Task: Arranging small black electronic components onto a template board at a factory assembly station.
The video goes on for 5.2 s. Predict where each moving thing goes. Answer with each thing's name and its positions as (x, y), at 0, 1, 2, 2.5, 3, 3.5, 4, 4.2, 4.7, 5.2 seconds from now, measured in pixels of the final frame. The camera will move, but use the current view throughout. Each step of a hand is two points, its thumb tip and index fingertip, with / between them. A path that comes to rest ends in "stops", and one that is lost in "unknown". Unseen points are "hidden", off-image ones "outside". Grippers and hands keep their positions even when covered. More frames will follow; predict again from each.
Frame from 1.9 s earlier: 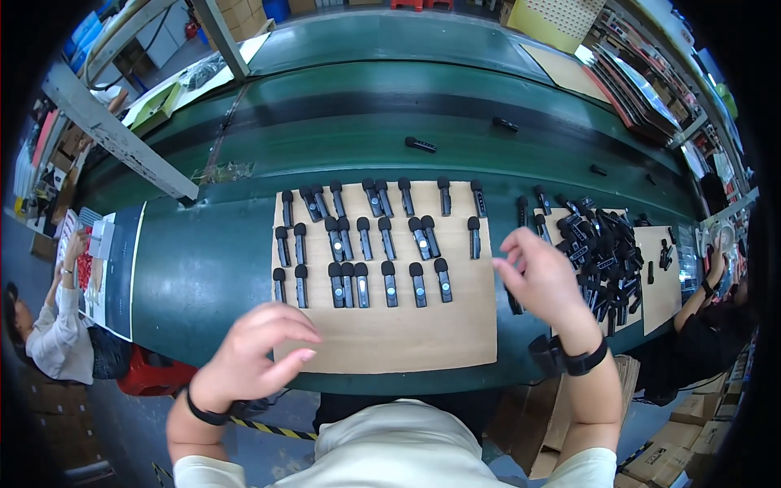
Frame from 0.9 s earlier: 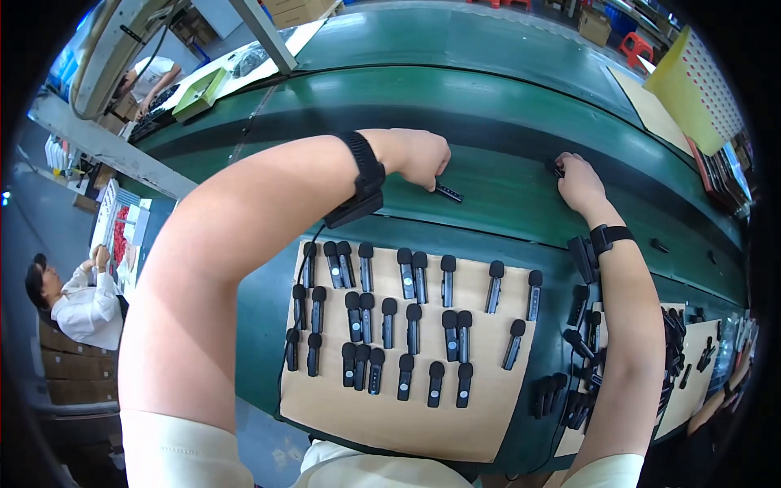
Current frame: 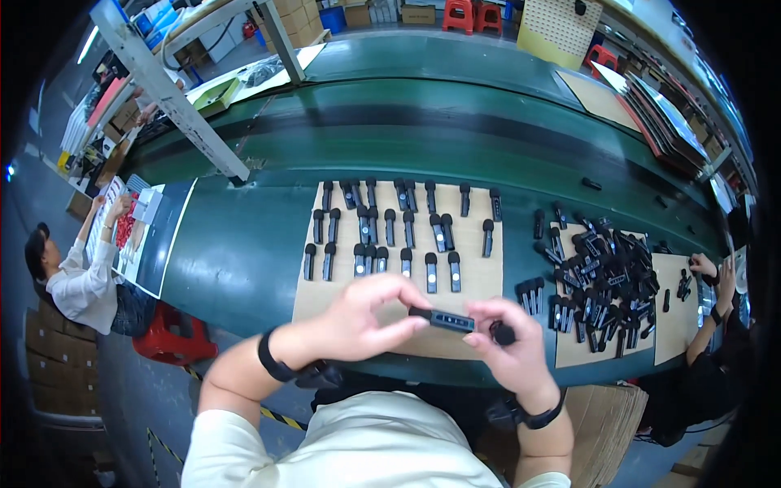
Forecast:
black clip-on microphone: (442, 320) (417, 333) (473, 281) (480, 271) stops
black clip-on microphone: (502, 333) (460, 336) (482, 296) (488, 288) (420, 318) (412, 322) (407, 320) stops
left hand: (417, 326)/(424, 301) (410, 349)/(408, 325) (390, 316)/(393, 297) (381, 319)/(385, 308) (407, 340)/(414, 318) (401, 342)/(403, 321) (403, 344)/(405, 321) (402, 342)/(405, 321) (403, 343)/(407, 322) (398, 340)/(390, 322)
right hand: (465, 336)/(469, 303) (431, 349)/(441, 330) (475, 311)/(486, 302) (489, 303)/(498, 293) (431, 344)/(426, 312) (419, 353)/(424, 331) (419, 345)/(421, 320) stops

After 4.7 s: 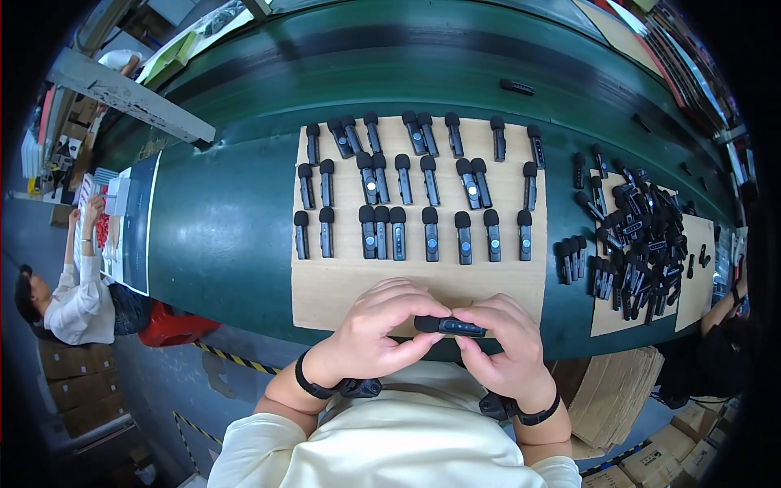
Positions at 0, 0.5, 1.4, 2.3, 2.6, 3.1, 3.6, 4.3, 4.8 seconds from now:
black clip-on microphone: (450, 326) (441, 321) (300, 295) (301, 285) stops
black clip-on microphone: (516, 87) (516, 87) (516, 87) (516, 87) (516, 87) (516, 87) (516, 87) (369, 62) (331, 75)
black clip-on microphone: (641, 122) (641, 122) (641, 122) (641, 122) (641, 122) (641, 122) (580, 80) (563, 58) (520, 28)
left hand: (437, 337)/(442, 313) (431, 334)/(419, 311) (305, 283)/(301, 272) (292, 280)/(289, 272) (263, 256)/(260, 247) (289, 88)/(283, 89) (351, 62)/(343, 59) (351, 82)/(352, 75) (328, 110)/(328, 93)
right hand: (462, 336)/(460, 314) (461, 337)/(464, 313) (482, 328)/(478, 313) (478, 330)/(472, 323) (500, 320)/(497, 313) (623, 159)/(621, 155) (591, 103)/(590, 92) (574, 93)/(572, 87) (579, 158)/(563, 145)

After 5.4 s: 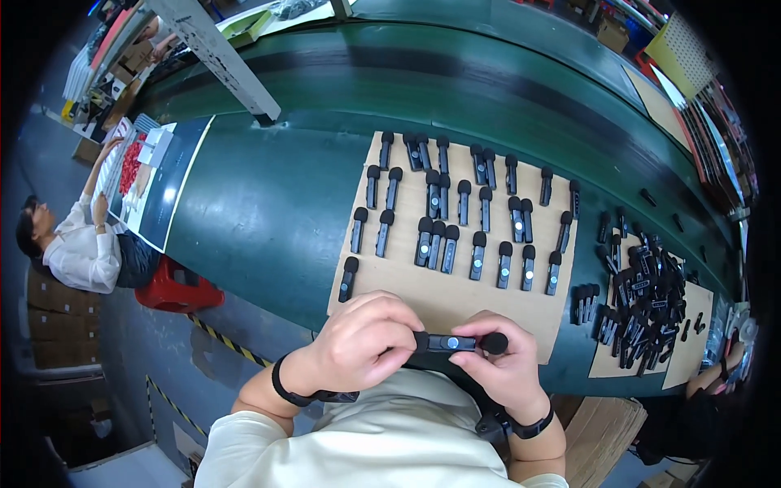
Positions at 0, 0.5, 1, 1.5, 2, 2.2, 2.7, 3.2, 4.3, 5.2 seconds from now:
black clip-on microphone: (444, 343) (412, 332) (372, 298) (373, 290) (376, 281) stops
black clip-on microphone: (493, 344) (477, 347) (476, 325) (476, 324) (455, 324) (456, 328) (467, 337) (471, 336) (395, 286) (401, 289)
left hand: (410, 346)/(407, 340) (401, 345)/(390, 310) (367, 303)/(371, 287) (373, 276)/(378, 266) (414, 330)/(414, 307) (435, 349)/(438, 323) (443, 355)/(444, 333) (441, 351)/(444, 331) (336, 266)/(335, 234) (324, 256)/(335, 227)
right hand: (448, 362)/(457, 333) (449, 354)/(457, 330) (475, 345)/(479, 325) (472, 350)/(484, 329) (455, 346)/(462, 327) (453, 346)/(460, 327) (454, 356)/(463, 334) (454, 352)/(468, 332) (411, 321)/(408, 311) (567, 290)/(567, 271)

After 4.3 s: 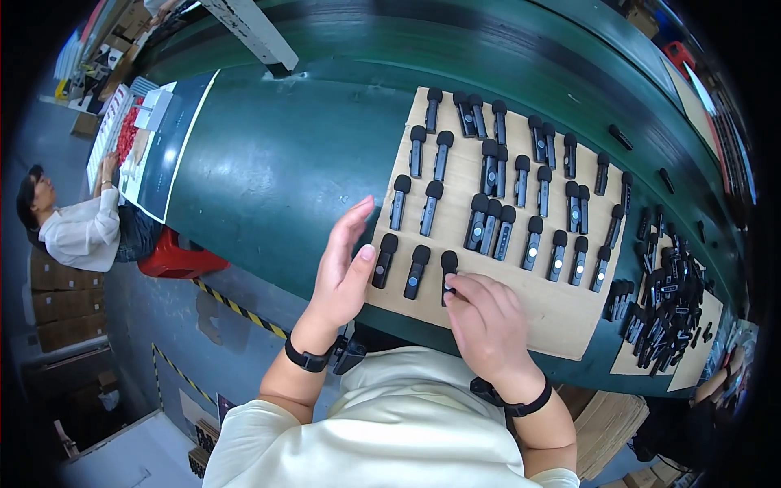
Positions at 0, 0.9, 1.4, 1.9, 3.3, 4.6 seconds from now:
black clip-on microphone: (620, 137) (620, 137) (620, 137) (592, 92) (531, 349) (493, 297)
black clip-on microphone: (666, 179) (666, 179) (647, 158) (592, 104) (593, 377) (516, 355)
left hand: (371, 244)/(368, 204) (356, 232)/(366, 195) (313, 211)/(328, 188) (306, 219)/(317, 203) (499, 352)/(515, 330) (449, 310)/(452, 294)
right hand: (452, 309)/(453, 301) (615, 292)/(620, 273) (650, 168)/(650, 153) (593, 116)/(589, 106) (518, 357)/(537, 340) (486, 332)/(485, 313)

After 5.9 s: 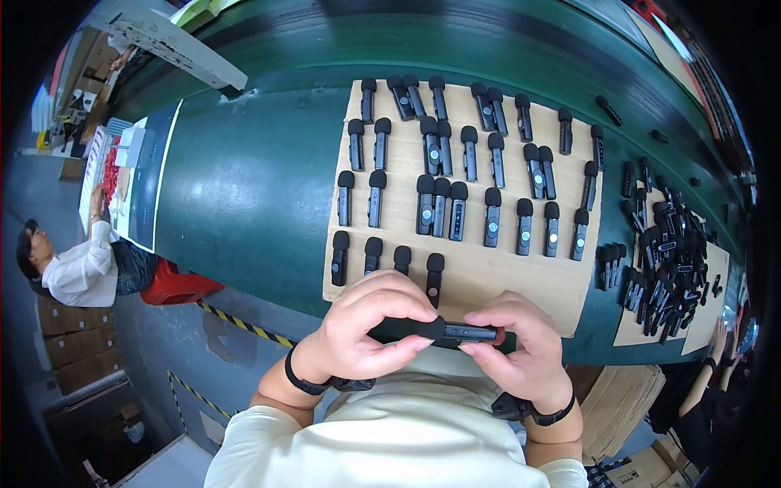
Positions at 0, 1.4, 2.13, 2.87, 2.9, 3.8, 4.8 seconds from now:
black clip-on microphone: (461, 332) (457, 319) (452, 321) (473, 279) (473, 278) (469, 286) (469, 286)
left hand: (432, 345)/(435, 318) (451, 334)/(446, 305) (449, 334)/(450, 305) (439, 316)/(440, 296) (438, 315)/(440, 295) (421, 307)/(425, 291) (360, 35)/(349, 36)
right hand: (463, 346)/(468, 316) (487, 318)/(476, 303) (472, 329)/(478, 306) (477, 315)/(475, 302) (476, 316)/(474, 304) (535, 324)/(541, 317) (628, 118)/(628, 112)

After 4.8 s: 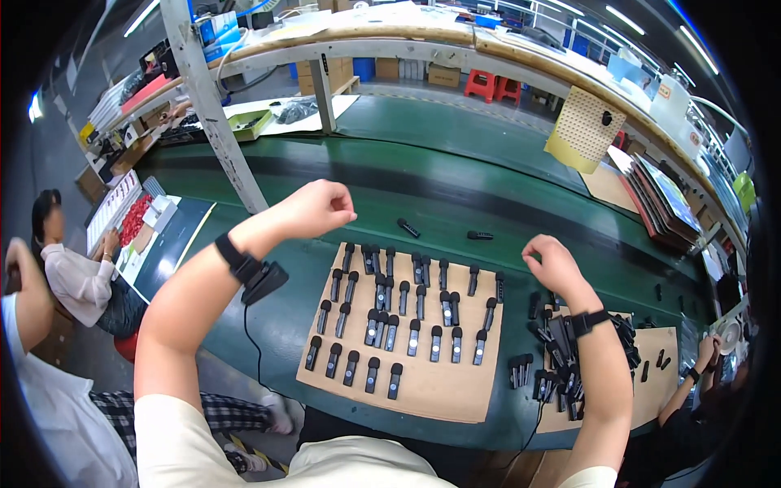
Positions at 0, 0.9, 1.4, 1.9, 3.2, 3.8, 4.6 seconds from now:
black clip-on microphone: (409, 227) (385, 230) (384, 213) (405, 400) (422, 377) (414, 372) (414, 372)
black clip-on microphone: (480, 234) (466, 227) (495, 252) (441, 409) (428, 408) (404, 403) (406, 394)
left hand: (349, 219)/(343, 218) (375, 228)/(380, 220) (371, 214)/(371, 211) (391, 409)/(396, 389) (383, 387)/(385, 369) (407, 425)/(416, 411) (399, 414)/(404, 389)
right hand: (527, 259)/(527, 255) (485, 243)/(480, 232) (518, 281)/(514, 280) (410, 415)/(417, 391) (429, 403)/(425, 381) (407, 413)/(408, 389) (418, 413)/(421, 399)

